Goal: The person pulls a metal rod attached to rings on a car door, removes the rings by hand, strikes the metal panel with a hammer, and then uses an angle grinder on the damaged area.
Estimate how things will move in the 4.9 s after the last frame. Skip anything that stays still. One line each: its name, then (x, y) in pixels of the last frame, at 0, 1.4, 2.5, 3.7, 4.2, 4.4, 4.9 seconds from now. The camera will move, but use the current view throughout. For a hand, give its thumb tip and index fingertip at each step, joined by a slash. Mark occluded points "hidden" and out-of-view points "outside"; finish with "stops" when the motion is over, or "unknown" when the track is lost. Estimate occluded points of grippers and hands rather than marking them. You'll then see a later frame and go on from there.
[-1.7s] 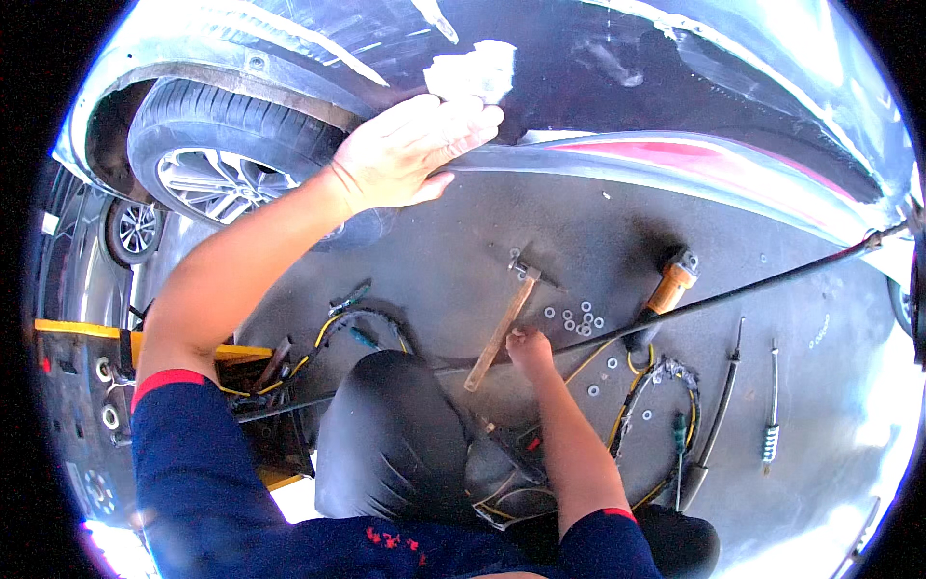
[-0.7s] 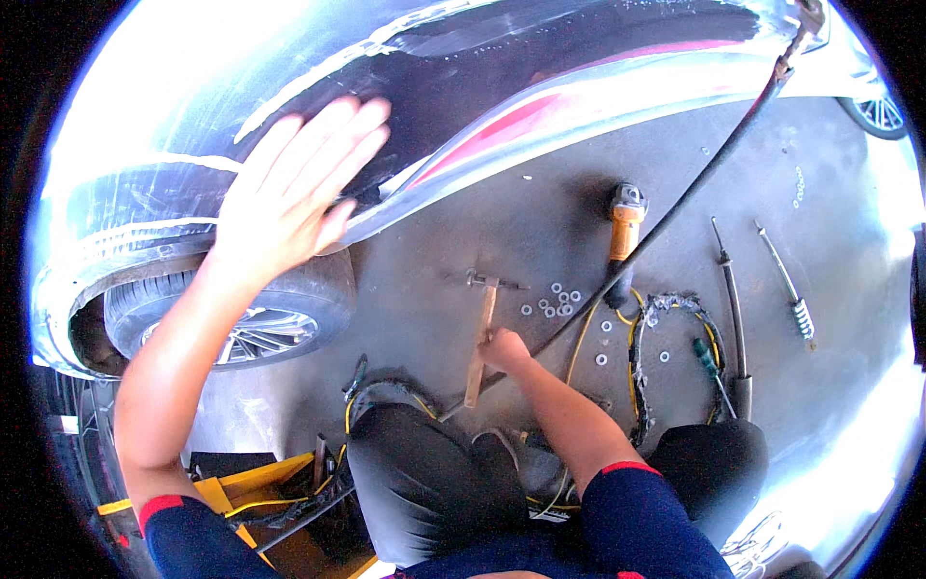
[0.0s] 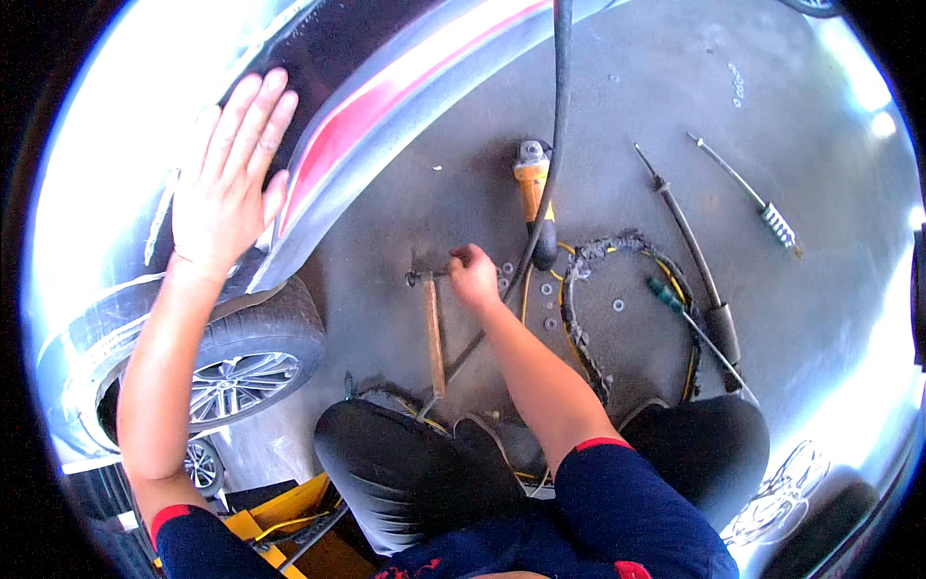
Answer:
yellow angle grinder: (535, 197) (624, 211) (492, 123) (414, 131) (399, 124) (400, 126) (416, 106)
left hand: (283, 167)/(296, 83) (380, 108)/(366, 15) (579, 303)/(553, 237) (545, 280)/(483, 190) (544, 292)/(465, 189) (542, 295)/(461, 193) (536, 291)/(455, 186)
right hand: (454, 259)/(457, 255) (608, 198)/(618, 200) (446, 204)/(456, 146) (373, 213)/(394, 130) (359, 221)/(383, 135) (356, 221)/(383, 138) (364, 182)/(398, 113)

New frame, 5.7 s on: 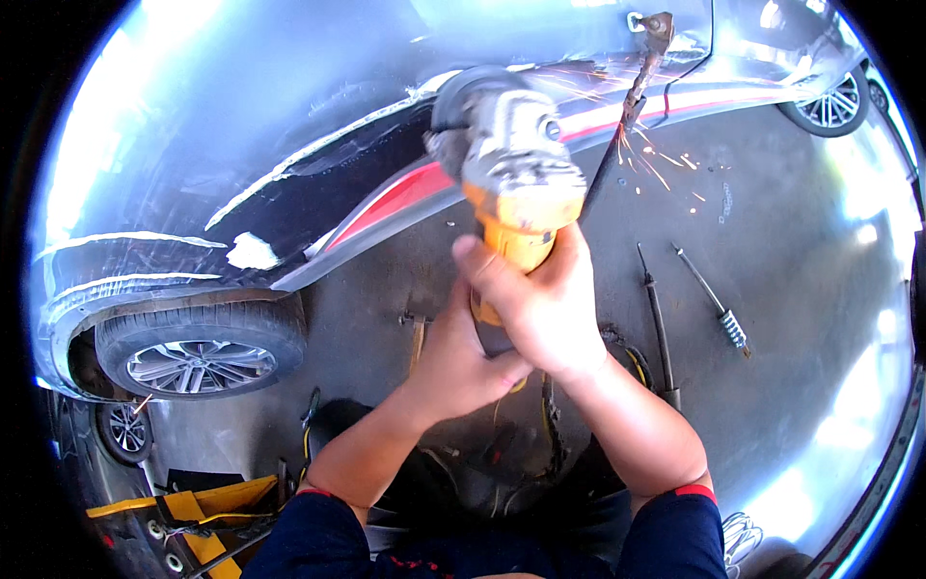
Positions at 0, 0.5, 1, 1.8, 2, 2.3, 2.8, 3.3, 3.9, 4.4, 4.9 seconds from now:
yellow angle grinder: (515, 197) (497, 201) (485, 209) (493, 212) (504, 206) (496, 228) (473, 221) (442, 230) (390, 248) (368, 253) (377, 250)
left hand: (546, 352)/(499, 260) (547, 350)/(505, 262) (551, 352)/(515, 266) (549, 351)/(511, 265) (541, 351)/(508, 268) (540, 363)/(505, 276) (532, 355)/(495, 272) (512, 358)/(476, 279) (464, 368)/(433, 290) (441, 356)/(429, 293) (452, 358)/(439, 291)
right hand: (468, 242)/(499, 200) (461, 248)/(495, 199) (453, 263)/(483, 213) (452, 266)/(482, 212) (446, 269)/(482, 216) (436, 291)/(474, 229) (423, 281)/(453, 220) (403, 300)/(429, 232) (351, 317)/(378, 251) (337, 319)/(365, 256) (346, 312)/(379, 253)

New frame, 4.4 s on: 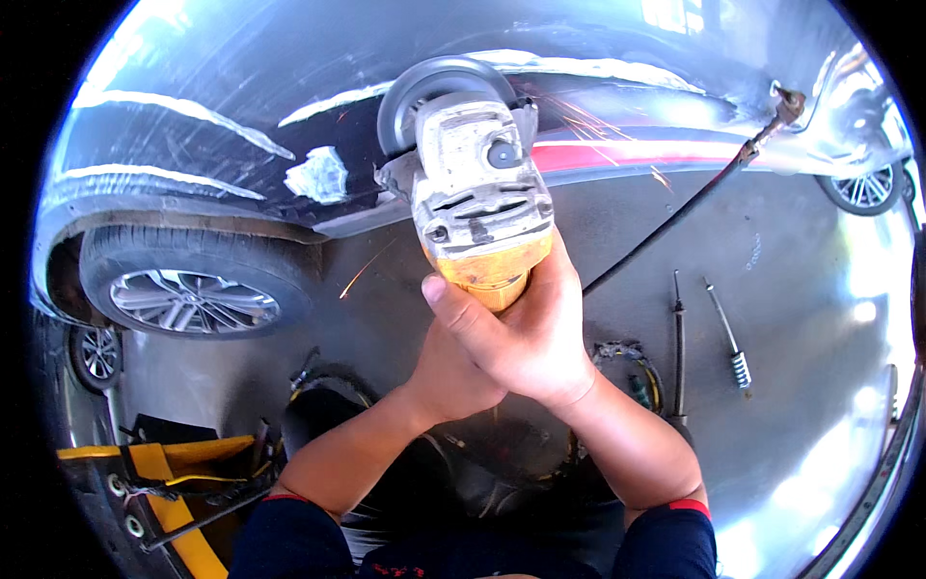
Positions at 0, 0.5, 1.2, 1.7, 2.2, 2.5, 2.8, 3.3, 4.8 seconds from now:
yellow angle grinder: (479, 214) (489, 214) (509, 210) (483, 220) (495, 214) (488, 219) (524, 211) (572, 210) (596, 199)
left hand: (526, 346)/(525, 276) (534, 351)/(533, 276) (541, 355)/(531, 289) (538, 366)/(528, 296) (541, 363)/(533, 284) (552, 365)/(540, 285) (557, 365)/(542, 281) (563, 372)/(542, 284) (605, 363)/(575, 280)
right hand: (439, 284)/(484, 217) (450, 277)/(499, 218) (462, 271)/(509, 218) (451, 286)/(501, 233) (456, 283)/(504, 228) (452, 294)/(497, 230) (482, 275)/(522, 220) (523, 256)/(559, 212) (555, 253)/(582, 207)

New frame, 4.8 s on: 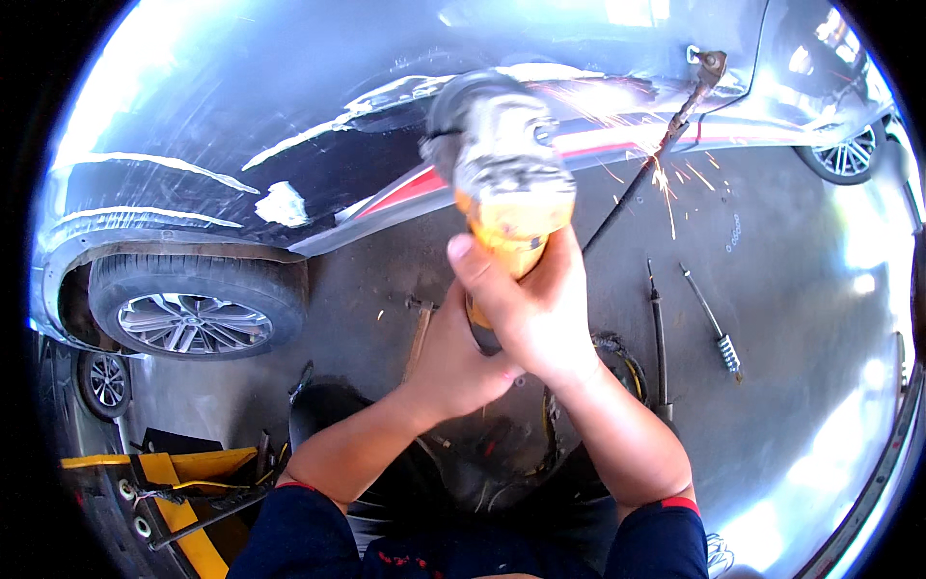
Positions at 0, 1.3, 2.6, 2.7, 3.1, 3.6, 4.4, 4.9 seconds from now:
yellow angle grinder: (508, 194) (432, 218) (429, 232) (425, 229) (420, 230) (428, 226) stops
left hand: (541, 347)/(511, 272) (488, 350)/(464, 270) (477, 342)/(451, 273) (474, 341)/(443, 274) (474, 345)/(439, 279) (479, 346)/(453, 275) stops
right hand: (456, 246)/(492, 203) (382, 279)/(416, 226) (381, 288)/(412, 232) (377, 289)/(403, 232) (376, 296)/(397, 238) (382, 290)/(407, 232) (390, 282)/(415, 228) (393, 282)/(418, 227)

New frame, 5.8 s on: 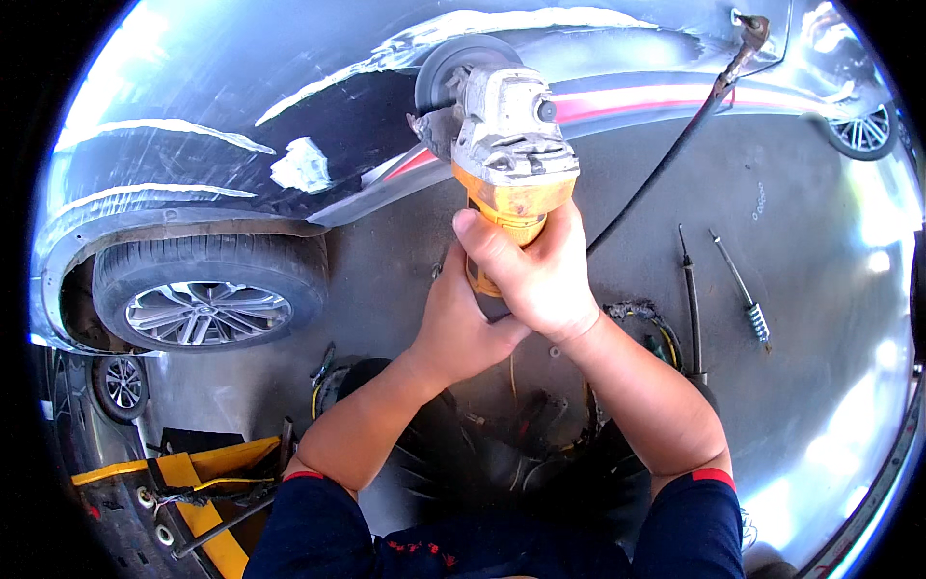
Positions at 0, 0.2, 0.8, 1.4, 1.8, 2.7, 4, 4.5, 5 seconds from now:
yellow angle grinder: (509, 171) (509, 166) (488, 176) (458, 191) (444, 193) (391, 205) (353, 217) (342, 219) (328, 225)
left hand: (537, 313)/(500, 233) (538, 307)/(502, 229) (543, 306)/(511, 233) (525, 305)/(502, 236) (514, 314)/(495, 240) (475, 310)/(460, 239) (429, 325)/(411, 249) (417, 324)/(400, 261) (404, 353)/(378, 270)
right hand: (456, 226)/(480, 174) (458, 226)/(482, 172) (447, 239)/(466, 183) (422, 251)/(448, 189) (404, 260)/(432, 196) (359, 277)/(393, 209) (313, 285)/(348, 225) (302, 283)/(334, 225) (299, 290)/(337, 229)

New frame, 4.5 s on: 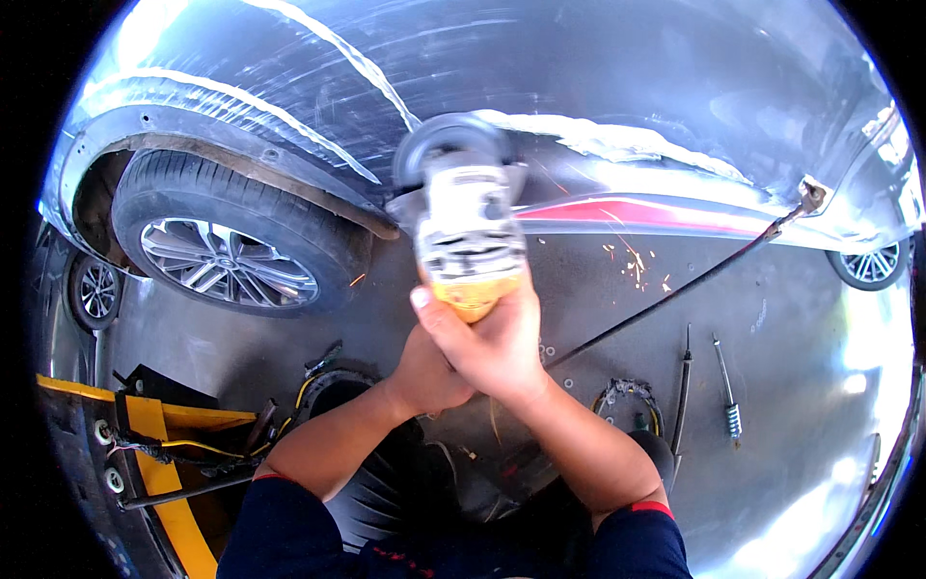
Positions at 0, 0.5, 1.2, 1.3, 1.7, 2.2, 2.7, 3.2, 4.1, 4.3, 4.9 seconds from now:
yellow angle grinder: (467, 246) (462, 248) (505, 249) (491, 253) (513, 251) (504, 251) (536, 252) (555, 246) (569, 242) (597, 240) (577, 239)
left hand: (496, 359)/(498, 300) (494, 384)/(498, 306) (498, 355)/(500, 298) (507, 356)/(506, 296) (516, 356)/(515, 297) (536, 357)/(532, 297) (540, 358)/(538, 298) (550, 367)/(551, 302) (565, 362)/(569, 302) (569, 361)/(569, 299) (569, 370)/(572, 306)
right hand: (421, 293)/(463, 249) (415, 298)/(462, 253) (456, 291)/(491, 246) (452, 296)/(487, 246) (470, 297)/(502, 251) (471, 307)/(499, 251) (499, 295)/(532, 251) (522, 285)/(552, 251) (532, 280)/(568, 250) (565, 272)/(588, 240) (549, 280)/(581, 245)

